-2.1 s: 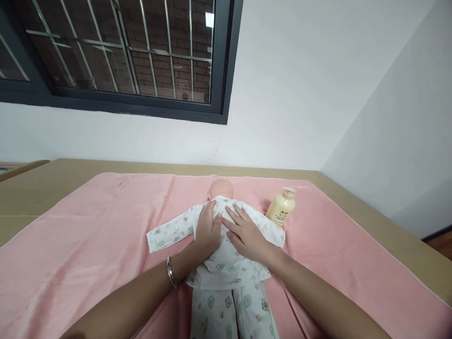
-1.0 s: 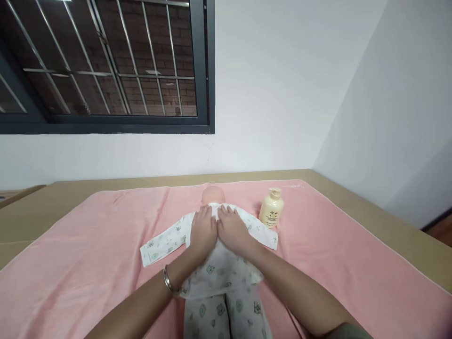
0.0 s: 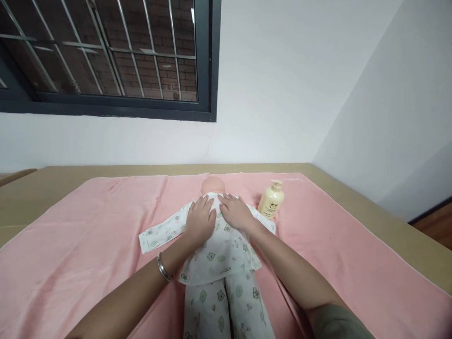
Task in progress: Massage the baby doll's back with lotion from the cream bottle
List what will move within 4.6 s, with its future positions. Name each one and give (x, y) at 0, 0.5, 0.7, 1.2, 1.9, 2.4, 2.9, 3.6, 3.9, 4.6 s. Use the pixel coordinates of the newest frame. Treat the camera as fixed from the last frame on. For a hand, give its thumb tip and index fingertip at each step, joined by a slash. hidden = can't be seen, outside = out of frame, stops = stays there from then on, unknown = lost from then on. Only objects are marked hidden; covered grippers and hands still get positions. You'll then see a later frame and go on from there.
right hand: (221, 205)/(218, 196) (217, 202)/(216, 195) (217, 208)/(217, 197) (218, 205)/(217, 195) (218, 209)/(214, 200) (219, 209)/(218, 204) (218, 212)/(217, 202) (218, 207)/(215, 196) (211, 218)/(210, 202) (217, 205)/(215, 197)

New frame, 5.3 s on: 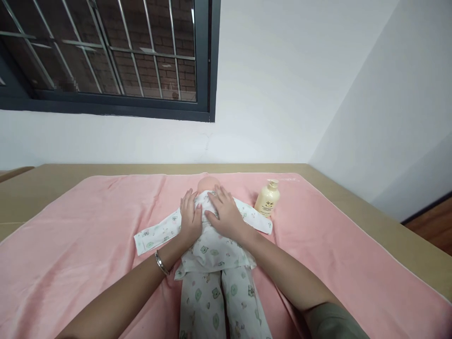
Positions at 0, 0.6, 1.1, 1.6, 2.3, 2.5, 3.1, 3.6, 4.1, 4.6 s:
left hand: (198, 204)/(197, 191) (236, 172)/(242, 174) (248, 185)/(257, 192) (197, 167)/(224, 169) (216, 193)/(216, 179) (257, 227)/(250, 196) (215, 221)/(204, 205) (191, 180)/(177, 173) (200, 188)/(203, 186) (207, 201)/(210, 194)
right hand: (205, 213)/(206, 195) (280, 179)/(273, 172) (276, 185)/(272, 188) (187, 247)/(189, 203) (224, 227)/(215, 193) (265, 186)/(254, 162) (209, 215)/(203, 201) (206, 223)/(204, 204) (207, 240)/(201, 221) (225, 199)/(220, 196)

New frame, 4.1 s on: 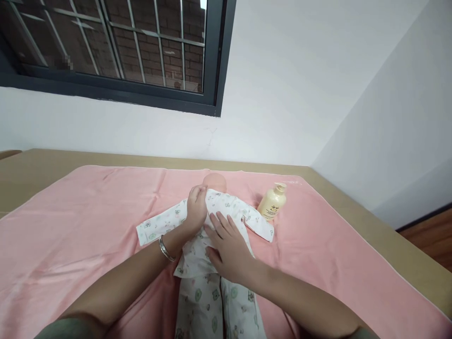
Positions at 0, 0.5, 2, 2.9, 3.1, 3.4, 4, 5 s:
left hand: (204, 188)/(207, 186) (211, 202)/(214, 195) (210, 199)/(213, 193) (209, 197)/(212, 190) (213, 205)/(214, 195) (211, 198)/(213, 191) (213, 203)/(215, 193) (211, 202)/(211, 195)
right hand: (210, 245)/(204, 223) (230, 201)/(225, 197) (213, 213)/(212, 198) (213, 205)/(217, 193) (219, 199)/(223, 188) (212, 212)/(211, 197) (220, 202)/(216, 198) (213, 214)/(215, 199)

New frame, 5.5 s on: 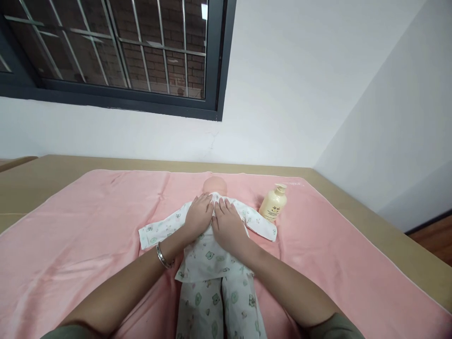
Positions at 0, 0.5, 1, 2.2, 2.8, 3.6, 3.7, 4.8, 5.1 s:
baby doll in white patterned pajamas: (215, 248) (218, 250) (217, 251) (217, 258) (218, 254) stops
left hand: (211, 202)/(214, 196) (205, 205)/(205, 191) (205, 206)/(203, 191) (195, 189)/(199, 182) (259, 180)/(268, 180) (234, 199)/(252, 205) (226, 191)/(248, 195) unknown
right hand: (215, 211)/(215, 199) (224, 200)/(225, 186) (213, 210)/(213, 195) (203, 269)/(212, 276) (282, 191)/(278, 180) (258, 176)/(252, 168) (237, 183)/(234, 170) unknown

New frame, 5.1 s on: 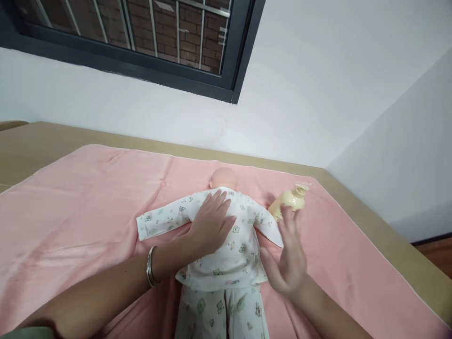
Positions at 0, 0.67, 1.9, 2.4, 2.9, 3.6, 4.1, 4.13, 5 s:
left hand: (234, 217)/(235, 201) (216, 217)/(212, 195) (210, 218)/(204, 194) (210, 208)/(205, 190) (223, 199)/(223, 184) (221, 221)/(223, 203) (224, 216)/(224, 199) (223, 221)/(224, 203) (226, 213)/(225, 198)
right hand: (265, 242)/(280, 215) (223, 224)/(217, 208) (228, 222)/(223, 204) (239, 265)/(222, 254) (229, 202)/(221, 190) (226, 208)/(227, 193) (232, 211)/(231, 197) (233, 206)/(231, 193) (228, 201)/(226, 189)

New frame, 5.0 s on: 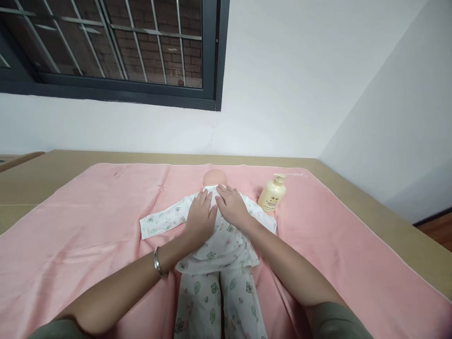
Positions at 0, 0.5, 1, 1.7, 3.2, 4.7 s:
left hand: (215, 206)/(214, 194) (211, 206)/(211, 193) (215, 200)/(218, 191) (216, 206)/(214, 194) (215, 201)/(215, 190) (217, 218)/(214, 201)
right hand: (217, 196)/(215, 186) (216, 204)/(218, 193) (217, 213)/(219, 198) (225, 191)/(224, 185) (221, 223)/(213, 211) (214, 197)/(216, 184)

